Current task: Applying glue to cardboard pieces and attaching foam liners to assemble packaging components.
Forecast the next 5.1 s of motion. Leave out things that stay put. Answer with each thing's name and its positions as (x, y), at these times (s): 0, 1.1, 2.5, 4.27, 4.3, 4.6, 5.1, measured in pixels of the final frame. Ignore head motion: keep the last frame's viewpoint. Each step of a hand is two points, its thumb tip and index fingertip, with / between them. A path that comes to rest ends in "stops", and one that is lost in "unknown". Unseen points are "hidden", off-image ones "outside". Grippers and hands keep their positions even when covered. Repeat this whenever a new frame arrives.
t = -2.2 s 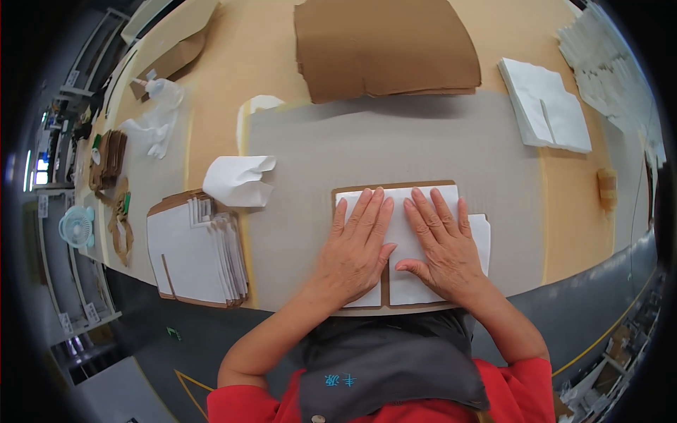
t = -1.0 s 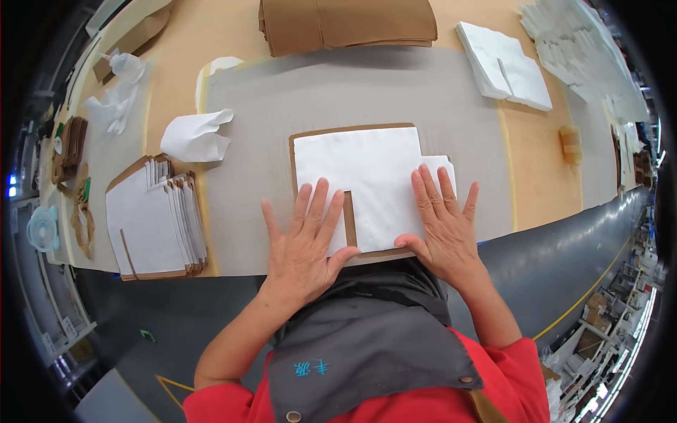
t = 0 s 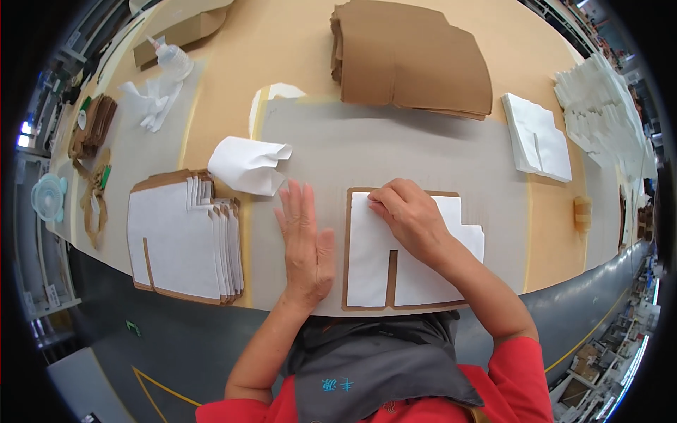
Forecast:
white slotted backing sheet: (410, 250) (405, 249) (408, 251) (401, 248) (403, 249) (409, 252) (515, 359)
left hand: (340, 233)/(317, 188) (360, 226)/(350, 191) (344, 226)/(362, 201) (343, 221)/(366, 212) (342, 221)/(365, 213) (345, 217)/(363, 211) (334, 211)/(359, 197)
right hand: (378, 207)/(379, 198) (387, 210)/(383, 208) (398, 222)/(394, 216) (388, 234)/(382, 194) (388, 235)/(381, 193) (393, 223)/(385, 206) (540, 387)/(548, 386)

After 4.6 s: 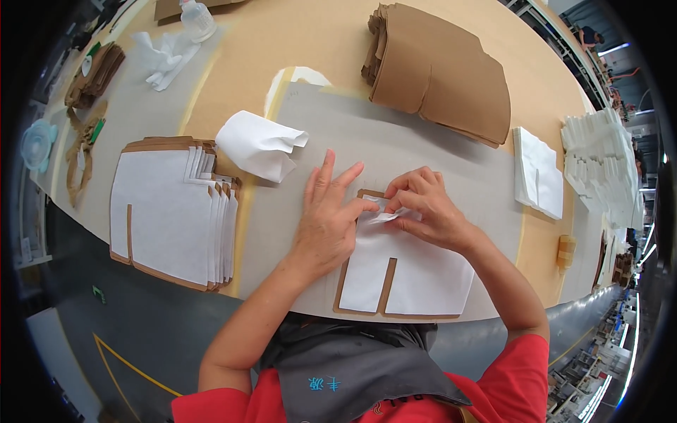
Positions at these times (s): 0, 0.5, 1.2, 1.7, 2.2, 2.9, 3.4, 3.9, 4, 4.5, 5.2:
brown cardboard piece with white liner: (404, 256) (404, 256) (404, 256) (404, 256) (400, 255) (408, 269) (200, 228) (163, 208) stops
white slotted backing sheet: (406, 259) (492, 374) (521, 271) stops
plain brown cardboard piece: (442, 72) (442, 72) (442, 72) (442, 72) (442, 72) (442, 72) (442, 72) (442, 72) (442, 72) (452, 64) (456, 105)
left hand: (349, 214)/(369, 211) (341, 207)/(369, 197) (416, 261)/(431, 220) (409, 276)/(429, 234) (408, 357)/(439, 322) (322, 298)/(311, 258) (131, 251)/(128, 234) (120, 217)/(111, 202) (133, 207)/(125, 191) outside (447, 106)/(456, 86)
right hand: (394, 228)/(390, 210) (517, 402)/(525, 401) (501, 235)/(513, 208) (442, 217)/(447, 196) (437, 218)/(447, 205) (471, 251)/(482, 249) (248, 178)/(257, 155) (376, 117)/(381, 93) (387, 116)/(390, 94) (424, 88)/(428, 85) (456, 165)/(475, 146)

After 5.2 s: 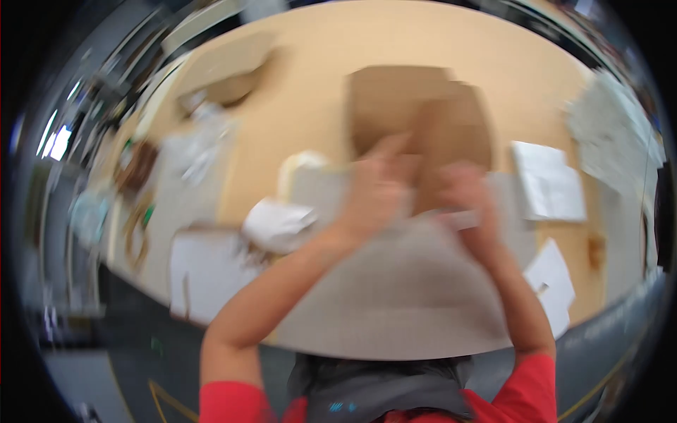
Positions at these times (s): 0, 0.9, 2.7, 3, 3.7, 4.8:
plain brown cardboard piece: (444, 153) (417, 290) (415, 300) stops
tape-wrapped amber glue bottle: (597, 251) (597, 251) hidden (606, 288) (446, 289) (448, 301)
left hand: (424, 164)/(431, 140) (366, 293)/(366, 263) (409, 315)/(413, 273) outside (376, 307)/(375, 282) (377, 312)/(375, 285)
right hand: (457, 210)/(469, 188) (479, 278)/(486, 275) unknown

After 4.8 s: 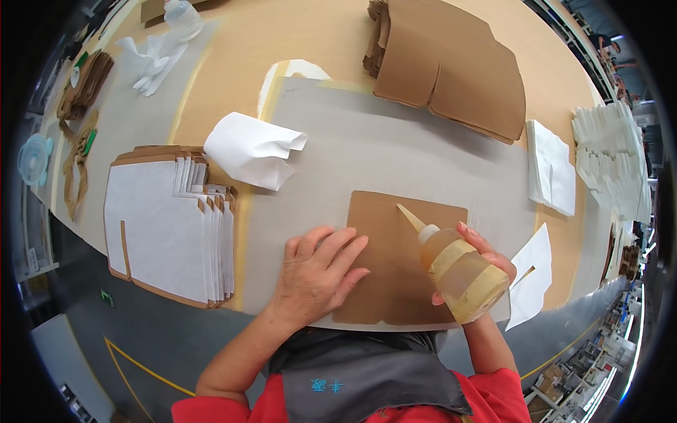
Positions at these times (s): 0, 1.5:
tape-wrapped amber glue bottle: (461, 272) (519, 291)
right hand: (418, 311)/(481, 254) (503, 312)/(531, 267)

